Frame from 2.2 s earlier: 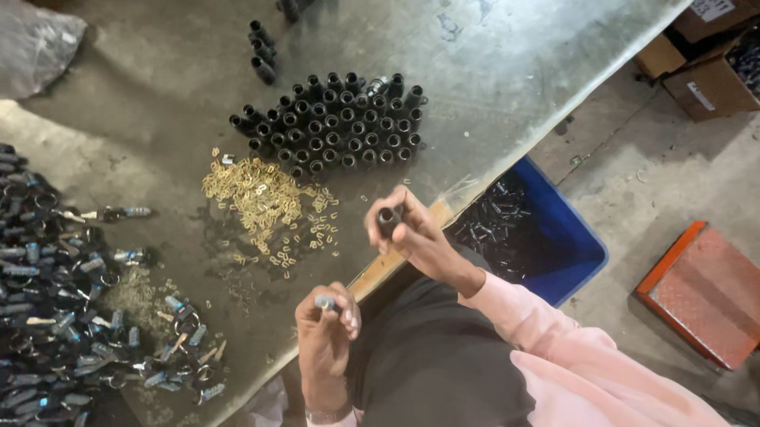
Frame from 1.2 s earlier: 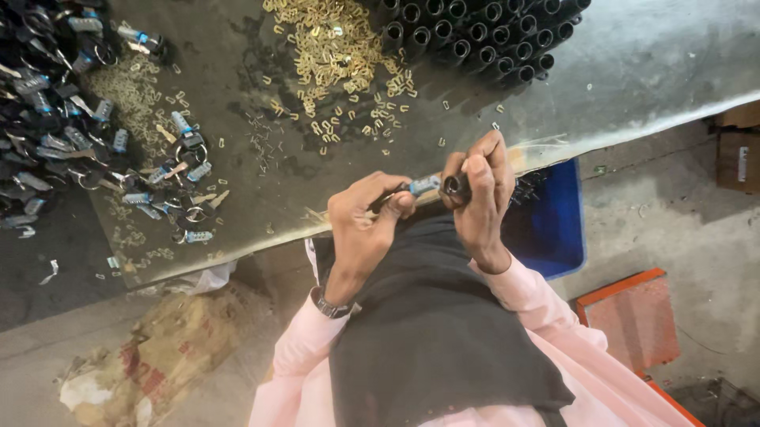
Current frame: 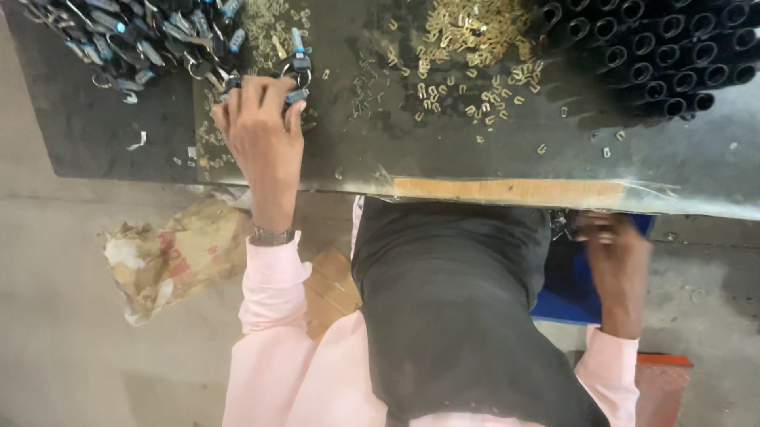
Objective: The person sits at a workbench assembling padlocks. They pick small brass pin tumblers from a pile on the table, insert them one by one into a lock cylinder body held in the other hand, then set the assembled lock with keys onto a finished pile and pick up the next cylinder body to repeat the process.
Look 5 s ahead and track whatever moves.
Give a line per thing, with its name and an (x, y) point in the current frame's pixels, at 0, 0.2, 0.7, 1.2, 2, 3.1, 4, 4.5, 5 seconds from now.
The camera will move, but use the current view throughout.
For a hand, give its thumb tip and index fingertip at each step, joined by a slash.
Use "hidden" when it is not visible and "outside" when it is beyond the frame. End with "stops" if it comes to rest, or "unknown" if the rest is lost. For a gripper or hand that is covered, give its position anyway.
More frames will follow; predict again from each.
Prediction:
black tubular lock housing: (701, 103) (701, 103) (701, 103) (701, 103) (701, 103) (701, 103) (749, 42) (653, 160) (589, 171)
lock cylinder with keys: (233, 84) (311, 116) (461, 178) (501, 186) (469, 166) (478, 174) (444, 151) (468, 173) (523, 187)
left hand: (300, 104)/(290, 86) (297, 100)/(295, 88) (452, 161)/(437, 121) (439, 195)/(405, 118) (420, 164)/(420, 154) (487, 164)/(492, 129) (459, 146)/(484, 124) (481, 174)/(482, 181) (516, 181)/(521, 168)
right hand: (583, 219)/(587, 210) (506, 254)/(506, 239) (456, 182)/(451, 185) (507, 192)/(490, 181) (483, 183)/(498, 167) (488, 190)/(496, 178) (700, 62)/(725, 55) (658, 170)/(620, 165) (590, 162)/(563, 177)

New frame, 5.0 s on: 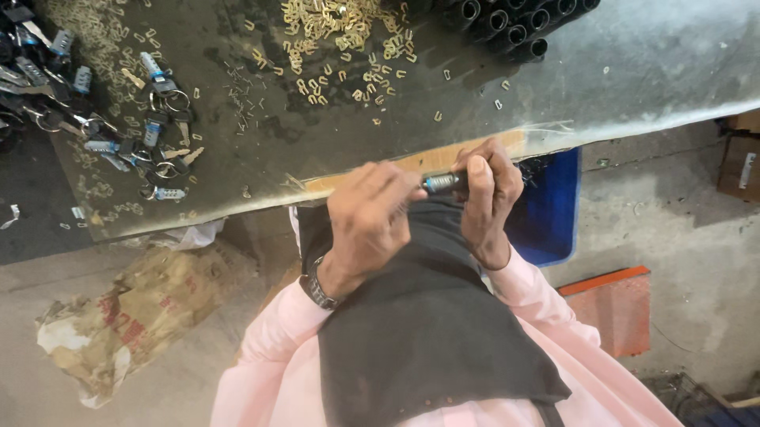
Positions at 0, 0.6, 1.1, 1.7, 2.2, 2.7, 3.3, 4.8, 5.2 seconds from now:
black tubular lock housing: (536, 50) (536, 50) (536, 50) (536, 50) (536, 50) (536, 50) (536, 50) (536, 50) (541, 124)
lock cylinder with keys: (153, 70) (153, 70) (217, 64) (439, 165) (412, 159) (406, 159) (409, 156) (380, 150) (386, 155)
left hand: (416, 191)/(415, 180) (214, 127)/(200, 109) (238, 82)/(216, 78) (366, 184)/(337, 139) (337, 176)/(331, 169) (371, 165)/(370, 157) (380, 167)/(376, 156) (366, 159)/(387, 139) (378, 175)/(393, 172)
right hand: (476, 158)/(460, 173) (548, 179)/(556, 173) (395, 192)/(394, 153) (430, 177)/(409, 172) (424, 158)/(392, 169) (410, 168)/(402, 152) (423, 170)/(412, 154) (521, 49)/(557, 31) (515, 132)/(551, 120)

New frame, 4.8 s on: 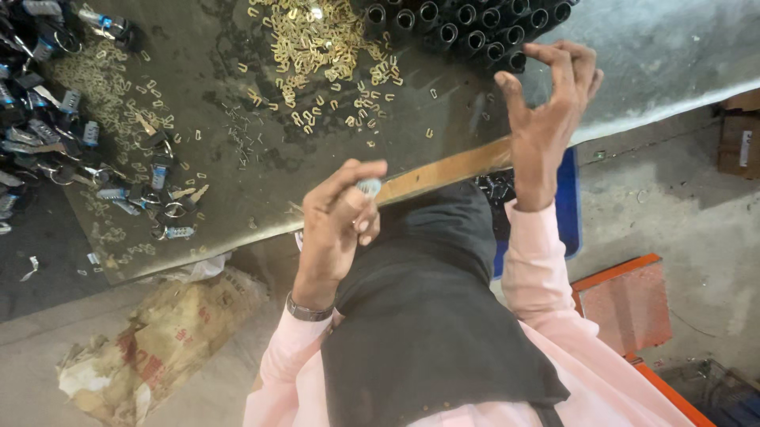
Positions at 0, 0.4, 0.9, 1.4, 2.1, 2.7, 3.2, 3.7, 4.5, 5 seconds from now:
black tubular lock housing: (515, 62) (519, 153) (462, 204) (448, 213) hidden hidden hidden hidden hidden hidden
lock cylinder with keys: (368, 190) (374, 192) (417, 208) (435, 217) hidden hidden hidden hidden hidden hidden
lock cylinder with keys: (159, 176) (159, 176) (159, 176) (159, 176) (158, 159) (442, 167) (474, 190) (459, 178) (411, 177) (386, 208)
left hand: (357, 197)/(375, 174) (370, 210)/(385, 204) (406, 215)/(413, 218) (419, 229)/(420, 224) (169, 149)/(153, 147) (368, 177)/(346, 143) (376, 182)/(339, 134) (364, 196)/(314, 147) (353, 205)/(350, 197) (352, 212)/(343, 198)
right hand: (498, 74)/(530, 55) (498, 157)/(533, 142) (489, 192)/(473, 188) (448, 189)/(450, 203) (517, 183)/(514, 174) (437, 179)/(421, 183) (472, 199)/(445, 174) (463, 182)/(438, 178) (410, 192)/(407, 176) (395, 205)/(382, 198)

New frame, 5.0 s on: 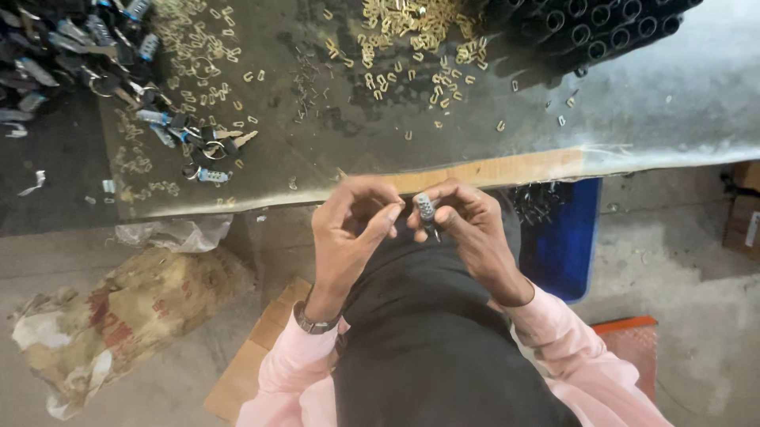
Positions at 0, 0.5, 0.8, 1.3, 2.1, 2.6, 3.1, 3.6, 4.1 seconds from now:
black tubular lock housing: hidden hidden hidden hidden (592, 51) (542, 167) (471, 224) (476, 247) hidden
lock cylinder with keys: (425, 210) (394, 217) (376, 217) (393, 238) (399, 201) (404, 216) (444, 221) hidden hidden
left hand: (393, 206)/(388, 190) (370, 215)/(362, 205) (360, 215)/(343, 204) (390, 238)/(387, 221) (388, 210)/(404, 190) (392, 219)/(406, 223) (430, 227)/(427, 220) (441, 262)/(450, 240) (215, 151)/(214, 130)
right hand: (435, 208)/(421, 199) (408, 239)/(413, 225) (390, 242)/(398, 226) (405, 258)/(409, 241) (568, 68)/(603, 35) (552, 174)/(535, 149) (496, 202)/(483, 207) (490, 230)/(484, 240) (527, 218)/(528, 211)

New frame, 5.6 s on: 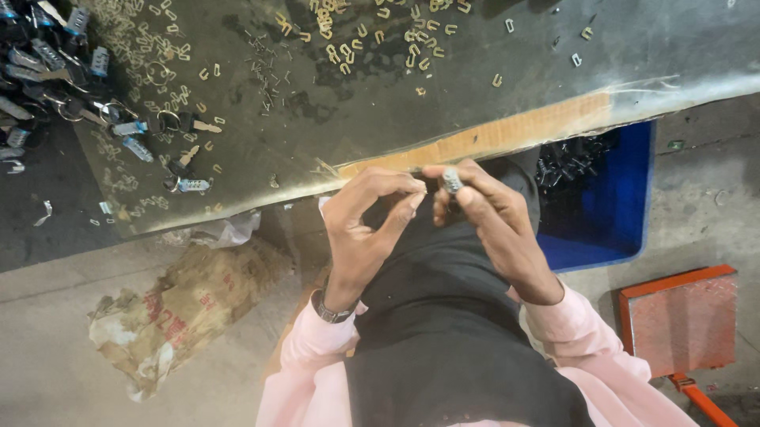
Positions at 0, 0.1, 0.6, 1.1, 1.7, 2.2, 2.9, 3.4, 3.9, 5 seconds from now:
black tubular lock housing: hidden hidden hidden hidden hidden outside (549, 116) (510, 165) (497, 187) hidden
lock cylinder with keys: (452, 181) (450, 183) (442, 189) (445, 207) (422, 203) (416, 161) (409, 158) (434, 170) (469, 194) hidden
lock cylinder with keys: (131, 128) (131, 128) (131, 128) (131, 128) (131, 128) (131, 128) (131, 128) (131, 128) (131, 128) (142, 107)
left hand: (416, 194)/(415, 183) (419, 194)/(417, 181) (423, 193)/(417, 183) (436, 209)/(428, 194) (433, 213)/(428, 193) (406, 172)/(433, 148) (403, 171)/(418, 178) (422, 179)/(432, 179) (448, 213)/(455, 203) (168, 115)/(171, 95)
right hand: (465, 195)/(436, 181) (460, 197)/(439, 178) (447, 203)/(450, 190) (447, 221)/(456, 206) outside outside (584, 90)/(565, 95) (531, 132)/(529, 136) (491, 161)/(496, 176) (588, 148)/(581, 149)

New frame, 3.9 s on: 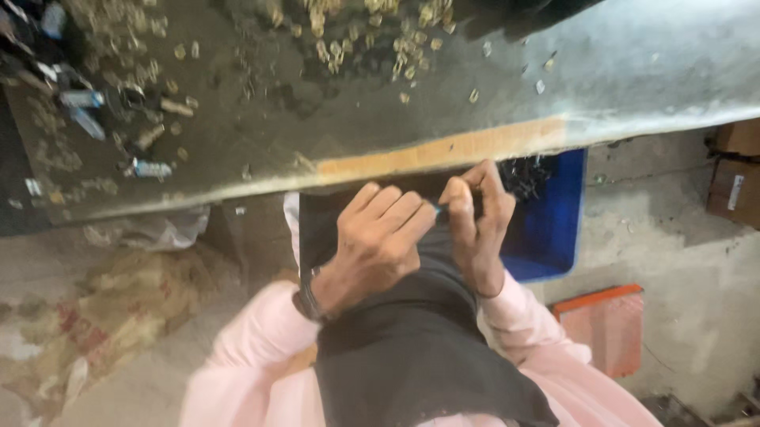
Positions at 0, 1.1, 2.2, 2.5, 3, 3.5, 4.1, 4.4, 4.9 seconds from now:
lock cylinder with keys: (82, 98) (98, 89) (435, 223) (433, 199) (420, 201) (428, 195) (425, 198) (424, 197) (430, 214)
left hand: (416, 225)/(424, 215) (128, 101)/(136, 80) (363, 198)/(337, 146) (382, 183)/(344, 111) (337, 195)/(329, 193) (378, 196)/(382, 185) (398, 201)/(399, 189) (411, 199)/(409, 188) (420, 222)/(421, 195)
right hand: (457, 179)/(460, 193) (535, 176)/(529, 177) (419, 226)/(433, 204) (423, 208)/(432, 189) (415, 212)/(417, 189) (424, 212)/(418, 196) (436, 206)/(425, 190) (431, 206)/(426, 193) (429, 218)/(446, 199)

